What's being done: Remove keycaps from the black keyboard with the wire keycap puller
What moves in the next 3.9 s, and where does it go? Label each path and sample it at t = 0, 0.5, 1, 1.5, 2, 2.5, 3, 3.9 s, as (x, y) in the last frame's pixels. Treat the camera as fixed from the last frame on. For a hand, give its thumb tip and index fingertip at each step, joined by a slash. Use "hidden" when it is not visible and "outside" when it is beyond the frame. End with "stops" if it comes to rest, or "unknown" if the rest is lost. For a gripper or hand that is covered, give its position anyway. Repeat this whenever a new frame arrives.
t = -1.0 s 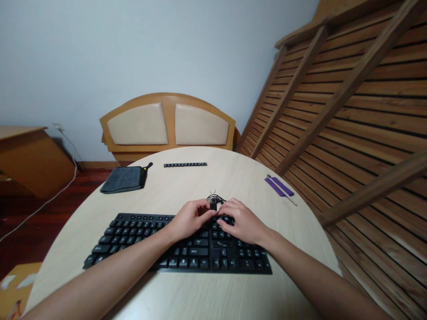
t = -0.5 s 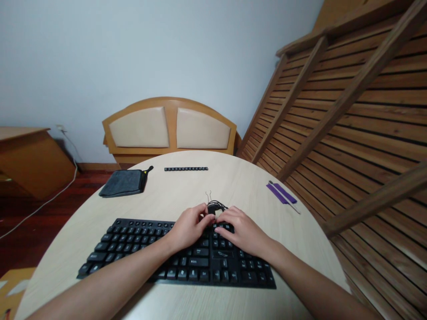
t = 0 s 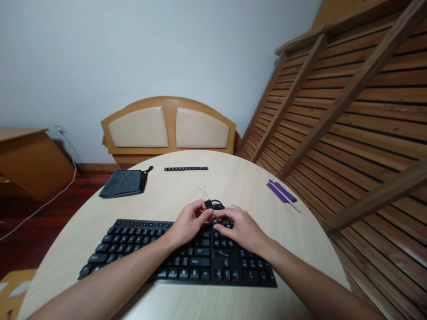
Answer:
black keycap: hidden hidden hidden (214, 221) (214, 223) (223, 188) (217, 169) (210, 167)
right hand: (217, 226)/(214, 220) (217, 225)/(217, 216) (217, 224)/(215, 214) (217, 225)/(211, 219) (215, 227)/(212, 223) (224, 190)/(222, 188) (217, 170)/(216, 168) (211, 170)/(211, 167)

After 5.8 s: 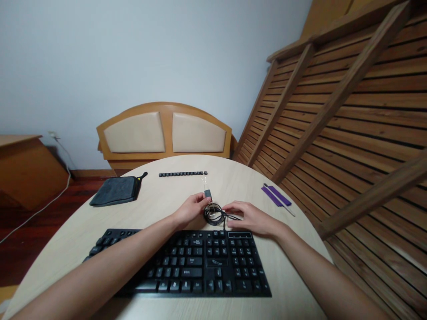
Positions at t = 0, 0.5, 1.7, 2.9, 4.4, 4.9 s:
wire keycap puller with black grip: (207, 194) (209, 199) (211, 190) (211, 213) (206, 209) (206, 209)
left hand: (215, 198)/(210, 204) (217, 202)/(209, 208) (218, 192)/(216, 197) (214, 220)/(211, 226) (213, 215)/(210, 222) (212, 215)/(207, 222)
right hand: (228, 225)/(221, 213) (229, 221)/(224, 220) (217, 224)/(220, 223) (218, 238)/(213, 228) (214, 236)/(216, 216) (214, 233)/(210, 228)

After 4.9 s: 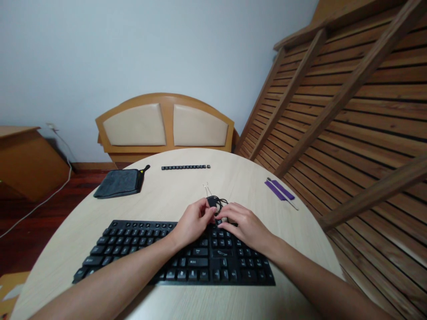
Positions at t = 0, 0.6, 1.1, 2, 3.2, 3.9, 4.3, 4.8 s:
wire keycap puller with black grip: (211, 202) (203, 195) (198, 194) (211, 203) (217, 206) (226, 205) (228, 218) (220, 205)
black keycap: (219, 221) (212, 211) (208, 201) (213, 166) stops
left hand: (217, 207)/(212, 215) (211, 197)/(206, 205) (207, 193)/(203, 203) (216, 206)/(213, 214) (221, 210)/(219, 220) (230, 211)/(226, 218) (229, 223)/(225, 229) (225, 211)/(220, 217)
right hand: (220, 225)/(216, 220) (215, 214)/(212, 210) (212, 202)/(212, 201) (214, 168)/(213, 166) (225, 184)/(224, 178) (230, 231)/(228, 225) (229, 229)/(230, 227) (227, 228)/(225, 225)

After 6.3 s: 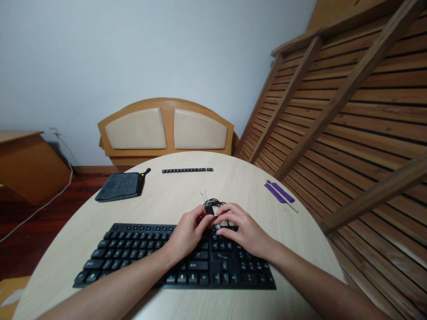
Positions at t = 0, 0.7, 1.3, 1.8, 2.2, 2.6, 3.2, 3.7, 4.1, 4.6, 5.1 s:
black keyboard: (179, 255) (179, 255) (179, 255) (179, 255) (179, 255) (179, 255) (179, 255) (179, 255) (183, 255) (221, 249) (251, 259)
wire keycap puller with black grip: (209, 210) (211, 212) (212, 213) (211, 214) (211, 213) (201, 199) (173, 195) (169, 198) (166, 197) (166, 196) (182, 198)
black keycap: (218, 227) (220, 169) (216, 169) stops
left hand: (213, 215)/(210, 224) (214, 218)/(212, 227) (214, 218)/(212, 227) (214, 218)/(212, 228) (214, 218)/(212, 227) (206, 204)/(206, 212) (181, 200)/(178, 207) (177, 203)/(174, 210) (174, 202)/(171, 209) (174, 201)/(171, 209) (186, 204)/(184, 213)
right hand: (218, 230)/(216, 224) (221, 172)/(219, 170) (218, 171)/(216, 169) (216, 171)/(215, 169) (217, 173)/(216, 167) (216, 196)/(214, 197) (219, 217)/(208, 206) (212, 216)/(208, 206) (195, 270)/(195, 218) (237, 258)/(227, 217) (265, 240)/(254, 214)

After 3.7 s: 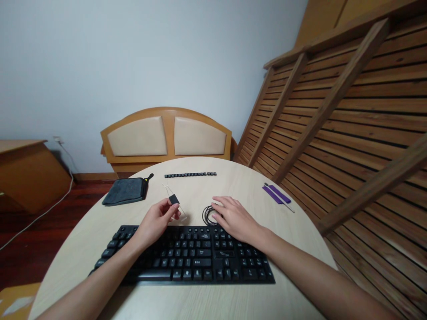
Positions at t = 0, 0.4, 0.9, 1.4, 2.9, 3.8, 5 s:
black keyboard: (185, 253) (188, 253) (222, 247) (251, 255) (247, 253) (250, 251) (254, 249)
wire keycap puller with black grip: (173, 200) (171, 198) (171, 198) (186, 199) (192, 203) (194, 192) (188, 215)
left hand: (182, 204)/(178, 211) (179, 203)/(176, 210) (178, 202)/(176, 210) (190, 205)/(188, 213) (179, 233)/(182, 217) (188, 230)/(188, 221) (186, 230)/(186, 223)
right hand: (214, 216)/(209, 207) (200, 265)/(198, 219) (238, 255)/(227, 217) (263, 237)/(253, 215) (186, 204)/(188, 209) (191, 194)/(193, 196) (186, 219)/(189, 222)

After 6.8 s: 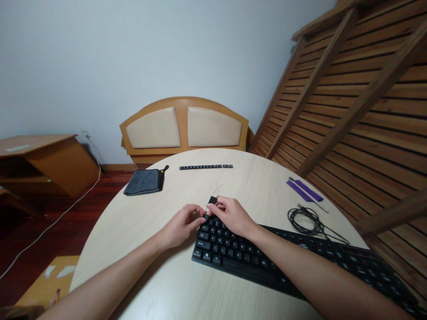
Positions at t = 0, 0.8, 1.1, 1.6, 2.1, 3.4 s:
black keycap: (206, 215) (207, 214) (206, 215) (200, 194) (180, 169) (179, 169)
left hand: (204, 218)/(205, 214) (205, 217)/(209, 212) (206, 219)/(210, 214) (198, 197)/(200, 195) (181, 172)/(181, 170) (179, 172)/(180, 171)
right hand: (207, 206)/(209, 213) (207, 200)/(209, 207) (207, 202)/(208, 209) (207, 199)/(208, 202) (208, 201)/(209, 205) (208, 202)/(210, 206)

